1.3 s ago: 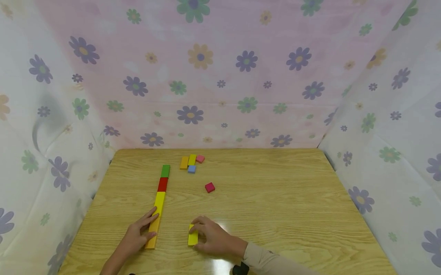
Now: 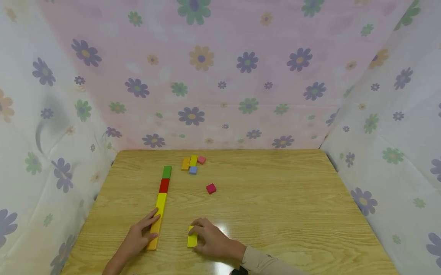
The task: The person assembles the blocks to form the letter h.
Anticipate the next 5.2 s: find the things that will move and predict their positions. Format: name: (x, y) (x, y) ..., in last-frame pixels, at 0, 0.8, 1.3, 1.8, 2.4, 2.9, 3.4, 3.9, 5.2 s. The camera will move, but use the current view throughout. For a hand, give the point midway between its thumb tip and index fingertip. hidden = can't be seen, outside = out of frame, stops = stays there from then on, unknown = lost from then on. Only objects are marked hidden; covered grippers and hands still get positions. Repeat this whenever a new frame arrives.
right hand: (194, 244) (194, 242) (195, 230) (195, 213) (191, 194) (189, 180) (188, 171) (187, 165) (184, 171)

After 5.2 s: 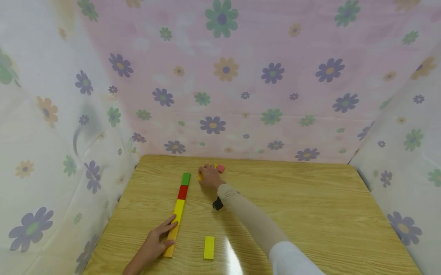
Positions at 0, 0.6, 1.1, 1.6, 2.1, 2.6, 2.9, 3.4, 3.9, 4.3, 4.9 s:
orange rectangular block: (201, 175) (200, 174) (203, 176) (205, 184) (208, 189) (208, 195) (208, 201) (208, 208) (209, 213) (210, 217) (210, 226)
right hand: (202, 179) (201, 175) (204, 179) (206, 186) (208, 192) (208, 198) (208, 203) (208, 211) (209, 217) (210, 220) (210, 228)

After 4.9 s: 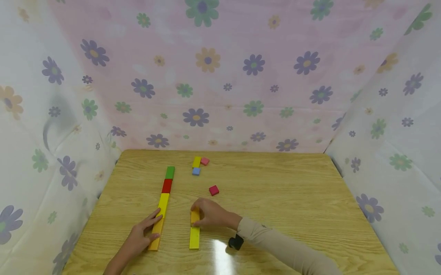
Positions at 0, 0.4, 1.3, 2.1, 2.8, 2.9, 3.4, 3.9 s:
right hand: (195, 220) (195, 221) (194, 226) (193, 222) (194, 201) (195, 198) (195, 186) (198, 176)

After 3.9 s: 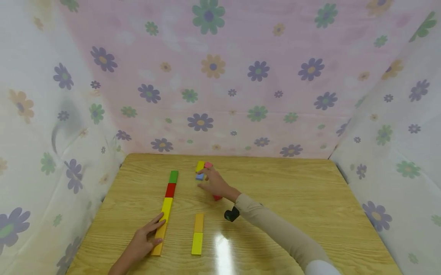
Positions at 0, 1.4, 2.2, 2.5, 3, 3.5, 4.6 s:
yellow rectangular block: (200, 167) (199, 166) (197, 167) (197, 168) (197, 169) (197, 171) (200, 178)
right hand: (201, 180) (200, 166) (200, 168) (200, 168) (200, 170) (200, 172) (203, 181)

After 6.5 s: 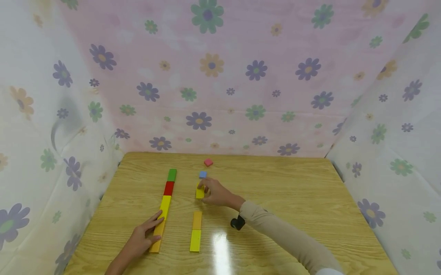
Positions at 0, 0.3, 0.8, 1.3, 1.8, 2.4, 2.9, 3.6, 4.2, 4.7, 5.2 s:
yellow rectangular block: (200, 192) (200, 195) (199, 198) (197, 200) (192, 199) (187, 196) (179, 196) (179, 198) stops
right hand: (202, 196) (202, 198) (202, 201) (199, 203) (194, 203) (188, 200) (181, 198) (183, 200) (184, 201) (182, 202) (187, 195)

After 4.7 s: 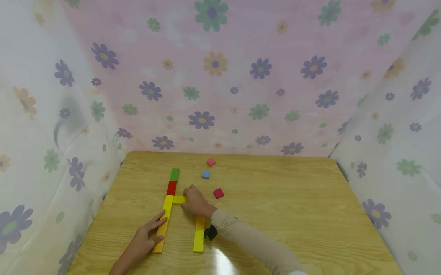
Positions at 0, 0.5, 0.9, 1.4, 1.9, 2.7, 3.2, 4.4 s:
crimson square block: (218, 193) (218, 193) (218, 193) (218, 193) (218, 193) (218, 194) (215, 195) (204, 195)
right hand: (185, 202) (190, 195) (200, 193) (211, 192) (217, 194) (220, 196) (217, 196) (207, 198)

